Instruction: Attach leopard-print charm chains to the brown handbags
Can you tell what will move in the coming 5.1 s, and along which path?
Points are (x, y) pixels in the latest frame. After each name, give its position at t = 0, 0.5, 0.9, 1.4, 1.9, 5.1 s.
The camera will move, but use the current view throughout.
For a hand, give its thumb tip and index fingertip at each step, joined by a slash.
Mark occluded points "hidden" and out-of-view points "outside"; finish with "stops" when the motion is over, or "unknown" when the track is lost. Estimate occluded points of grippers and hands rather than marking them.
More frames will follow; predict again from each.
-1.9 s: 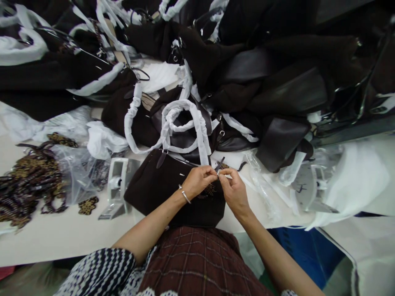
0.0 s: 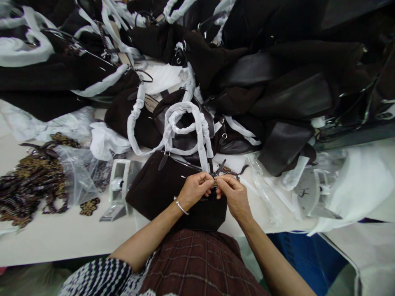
leopard-print charm chain: (213, 187) (213, 186) (213, 187) (212, 184) (213, 184) outside
left hand: (216, 181)/(213, 185) (217, 179)/(214, 184) (216, 179)/(214, 184) (214, 181)/(213, 186) (213, 180)/(213, 184) (130, 167)/(133, 163)
right hand: (219, 180)/(216, 180) (220, 179)/(217, 179) (219, 179)/(216, 179) (215, 181)/(215, 182) (216, 178)/(215, 178) outside

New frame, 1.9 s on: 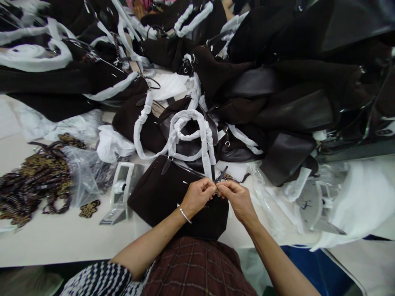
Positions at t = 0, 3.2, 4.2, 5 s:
leopard-print charm chain: (216, 192) (19, 42) hidden hidden
brown handbag with wrapped handles: (136, 123) (136, 123) (143, 120) (105, 191)
leopard-print charm chain: (230, 177) (230, 177) (230, 177) (241, 185)
left hand: (216, 188)/(216, 192) (135, 171)/(138, 167) (164, 135)/(160, 136) (142, 191)/(138, 188)
right hand: (219, 186)/(218, 185) (176, 20)/(183, 19) (241, 198)/(237, 193) (247, 179)/(243, 180)

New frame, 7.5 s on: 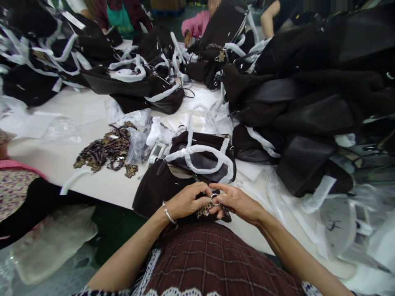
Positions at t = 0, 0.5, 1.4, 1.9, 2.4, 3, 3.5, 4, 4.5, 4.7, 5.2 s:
brown handbag with wrapped handles: (170, 191) (170, 191) (170, 191) (170, 191) (170, 191) (177, 196) (177, 197) (186, 203) (186, 199) stops
leopard-print charm chain: (213, 209) (217, 212) (206, 222) (205, 211) (208, 201) (210, 190) (214, 212) (237, 167) (227, 190) (226, 190) (223, 187)
left hand: (211, 198)/(213, 200) (210, 201)/(209, 204) (202, 200)/(201, 209) (200, 194)/(198, 198) (205, 191)/(202, 195) (191, 179)/(198, 175) (192, 169)/(194, 171) (210, 164)/(209, 169) (213, 176)/(211, 176) stops
right hand: (216, 197)/(209, 186) (219, 197)/(219, 201) (206, 205)/(208, 210) (205, 200)/(206, 201) (206, 190)/(205, 190) (205, 181)/(208, 183) (205, 206)/(207, 206) (227, 154)/(230, 156) (219, 180)/(222, 182) (219, 178)/(221, 180) (218, 177)/(219, 179)

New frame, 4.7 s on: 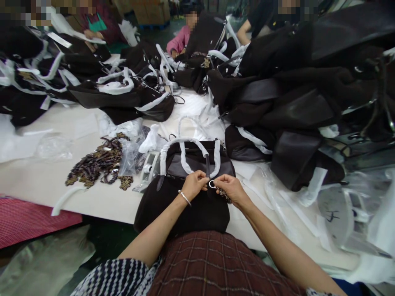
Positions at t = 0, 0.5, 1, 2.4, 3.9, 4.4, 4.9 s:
leopard-print charm chain: (221, 192) (218, 190) (217, 188) (207, 194) (200, 195) stops
clear plastic sleeve: (272, 191) (272, 191) (272, 191) (272, 191) hidden hidden (264, 183)
left hand: (209, 179)/(206, 179) (209, 179)/(205, 181) (209, 181)/(206, 181) (210, 192)/(211, 184) unknown
right hand: (213, 181)/(216, 182) (213, 180)/(214, 181) (214, 177)/(215, 179) (279, 210)/(281, 207) unknown

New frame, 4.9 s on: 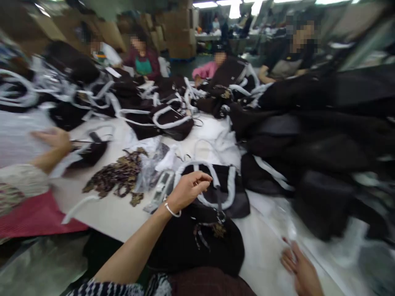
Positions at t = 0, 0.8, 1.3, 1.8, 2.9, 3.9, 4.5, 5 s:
clear plastic sleeve: (289, 230) (300, 254) (310, 242) (300, 250) (292, 235) stops
left hand: (208, 183)/(212, 180) (269, 250)/(266, 246) (272, 270)/(271, 277) (216, 228)/(214, 242) (220, 234)/(217, 227) (219, 225)/(217, 229) (220, 226)/(215, 225) (220, 227)/(215, 223)
right hand: (282, 235)/(275, 232) (303, 261)/(289, 256) (309, 246)/(299, 244) (295, 245)/(295, 247) (246, 228)/(246, 232) (222, 240)/(219, 244) (230, 231)/(227, 231) (229, 226)/(229, 228)

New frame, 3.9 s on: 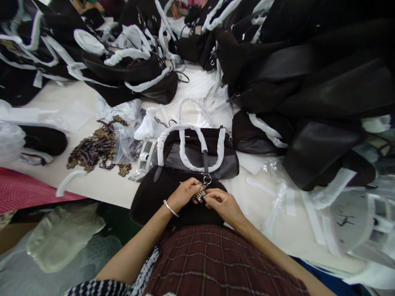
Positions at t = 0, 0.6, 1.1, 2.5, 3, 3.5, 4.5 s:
right hand: (206, 198)/(203, 202) (214, 190)/(212, 191) (213, 186)/(214, 188) (211, 188)/(214, 187) (214, 188)/(219, 189) (210, 187)/(214, 187) (206, 186)/(210, 186)

